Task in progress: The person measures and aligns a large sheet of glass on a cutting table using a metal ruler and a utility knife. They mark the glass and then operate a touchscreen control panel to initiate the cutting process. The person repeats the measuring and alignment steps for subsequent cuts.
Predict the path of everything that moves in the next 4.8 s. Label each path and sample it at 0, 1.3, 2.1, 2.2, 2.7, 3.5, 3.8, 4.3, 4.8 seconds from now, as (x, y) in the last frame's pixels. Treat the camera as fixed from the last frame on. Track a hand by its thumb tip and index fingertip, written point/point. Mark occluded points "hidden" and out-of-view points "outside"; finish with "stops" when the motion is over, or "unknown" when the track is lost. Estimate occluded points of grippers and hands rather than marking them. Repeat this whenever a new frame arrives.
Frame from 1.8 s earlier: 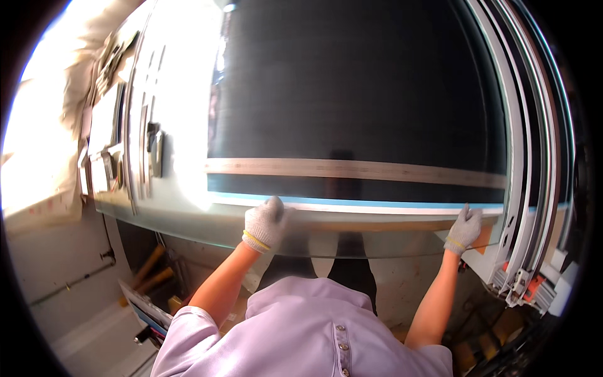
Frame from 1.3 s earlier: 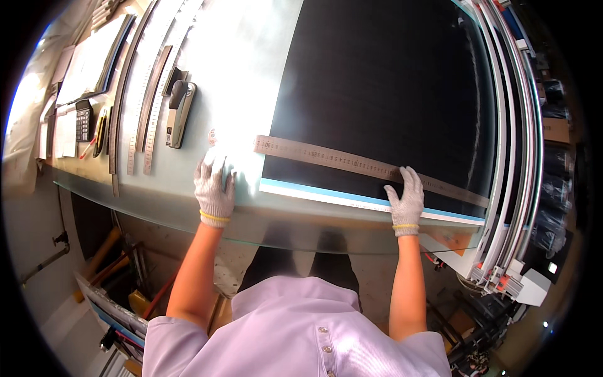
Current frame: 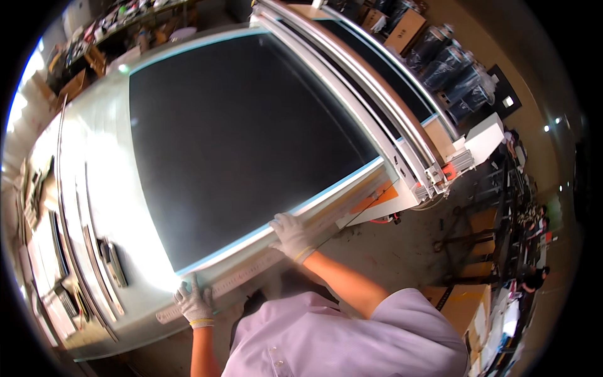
dark sheets with blue edges: (240, 132) (224, 121) (170, 148) (171, 157) (195, 136) (220, 118) (221, 103) (218, 126) (219, 131)
left hand: (207, 293)/(191, 277) (162, 240)/(164, 240) (163, 277)/(158, 265) (165, 282)/(163, 280) (147, 276)/(146, 270) (138, 197)/(142, 194) (158, 180)/(167, 174) (193, 265)/(197, 271) (184, 284)/(183, 283)
right hand: (270, 246)/(272, 224) (340, 188)/(340, 188) (234, 238)/(231, 252) (262, 190)/(252, 198) (283, 170)/(269, 180) (343, 165)/(342, 164) (315, 176)/(312, 178) (256, 216)/(257, 228) (311, 155)/(312, 165)

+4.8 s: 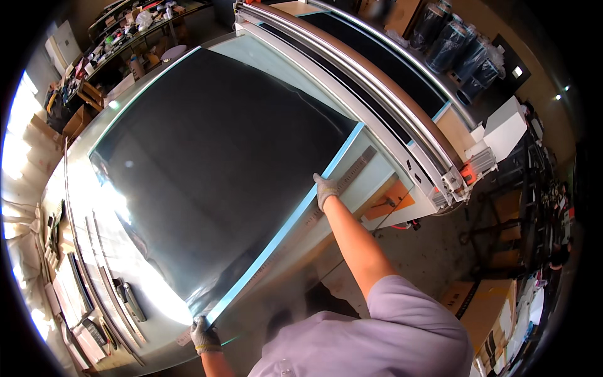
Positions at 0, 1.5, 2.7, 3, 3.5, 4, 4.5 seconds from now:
black and silver stapler: (131, 301) (131, 301) (203, 318) (183, 308) (183, 290) (244, 277) (308, 201)
left hand: (197, 315)/(197, 313) (180, 310)/(175, 303) (212, 320)/(197, 316) (191, 306)/(173, 294) (204, 301)/(175, 276) (243, 277)/(225, 262) (314, 219)/(302, 194)
right hand: (310, 174)/(315, 182) (218, 277)/(215, 274) (224, 274)/(205, 271) (221, 277)/(200, 276) (226, 277)/(208, 271) (331, 195)/(322, 182) (327, 198)/(319, 185)

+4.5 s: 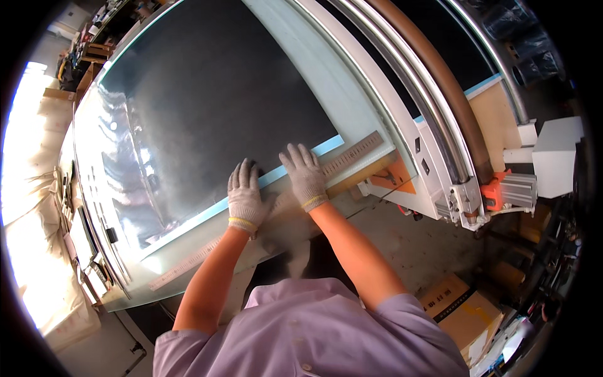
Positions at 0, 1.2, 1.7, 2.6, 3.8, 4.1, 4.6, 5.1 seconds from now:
long steel ruler: (273, 205) (273, 205) (266, 244) (261, 167) (251, 175) (253, 178) (199, 212) (171, 229)
black and silver stapler: (254, 176) (120, 261) stops
left hand: (268, 194)/(254, 163) (136, 265)/(125, 264) (165, 296)/(158, 288) (191, 221)/(192, 200) (175, 236)/(173, 215) (179, 235)/(176, 212) (174, 266)/(162, 255) (147, 268)/(134, 260)
right hand: (292, 169)/(284, 151) (252, 214)/(244, 199) (240, 254)/(230, 236) (231, 191)/(231, 174) unknown

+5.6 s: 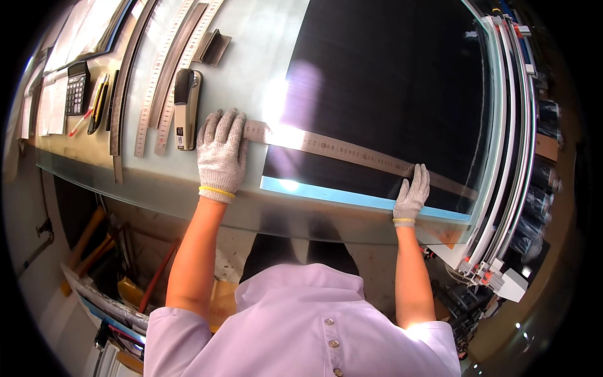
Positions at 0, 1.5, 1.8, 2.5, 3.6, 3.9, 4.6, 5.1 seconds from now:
long steel ruler: (372, 159) (380, 213) stops
dark sheets with blue edges: (396, 85) (421, 75) (433, 78) (442, 68) stops
left hand: (241, 139)/(241, 113) (296, 164)/(300, 127) (317, 159)/(325, 124) (218, 178)/(207, 149) (114, 167)/(100, 150) (111, 158)/(97, 143) (367, 255)/(358, 247) (421, 226)/(433, 203)
right hand: (406, 180)/(419, 165) (404, 199)/(419, 189) (417, 196)/(431, 187) (414, 182)/(424, 179) (323, 189)/(341, 178) (311, 187)/(331, 177) (365, 300)/(364, 303) (408, 300)/(402, 302)

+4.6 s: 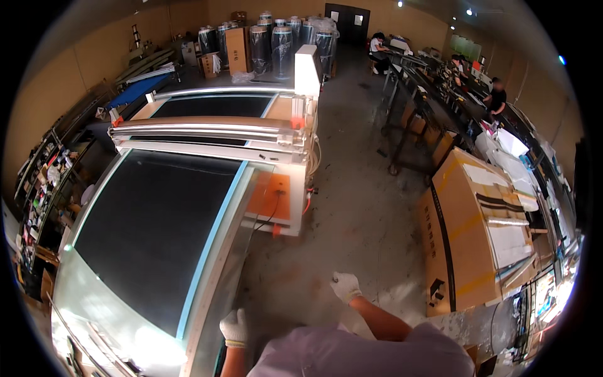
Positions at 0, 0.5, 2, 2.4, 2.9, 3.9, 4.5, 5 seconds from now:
left hand: (240, 311)/(237, 317) (244, 243)/(220, 239) (344, 231)/(350, 233) (355, 231)/(360, 230) (347, 231)/(352, 231) (348, 229)/(353, 229) (347, 237)/(352, 238) (347, 240)/(352, 240)
right hand: (329, 281)/(334, 281) (348, 212)/(354, 216) (323, 74)/(316, 68) (324, 75)/(318, 69) (321, 76)/(317, 67) (322, 79)/(319, 72) stops

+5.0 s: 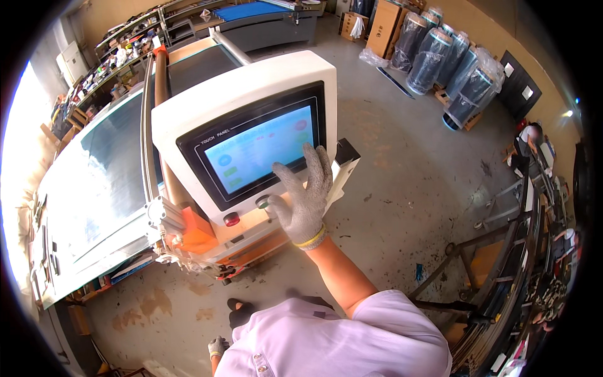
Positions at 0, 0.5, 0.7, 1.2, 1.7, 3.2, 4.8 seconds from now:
right hand: (267, 195)/(276, 166) (252, 239)/(256, 233) (237, 256)/(238, 254) (231, 265)/(237, 262) (235, 266)/(241, 262) (261, 256)/(263, 256) (257, 256)/(260, 257)

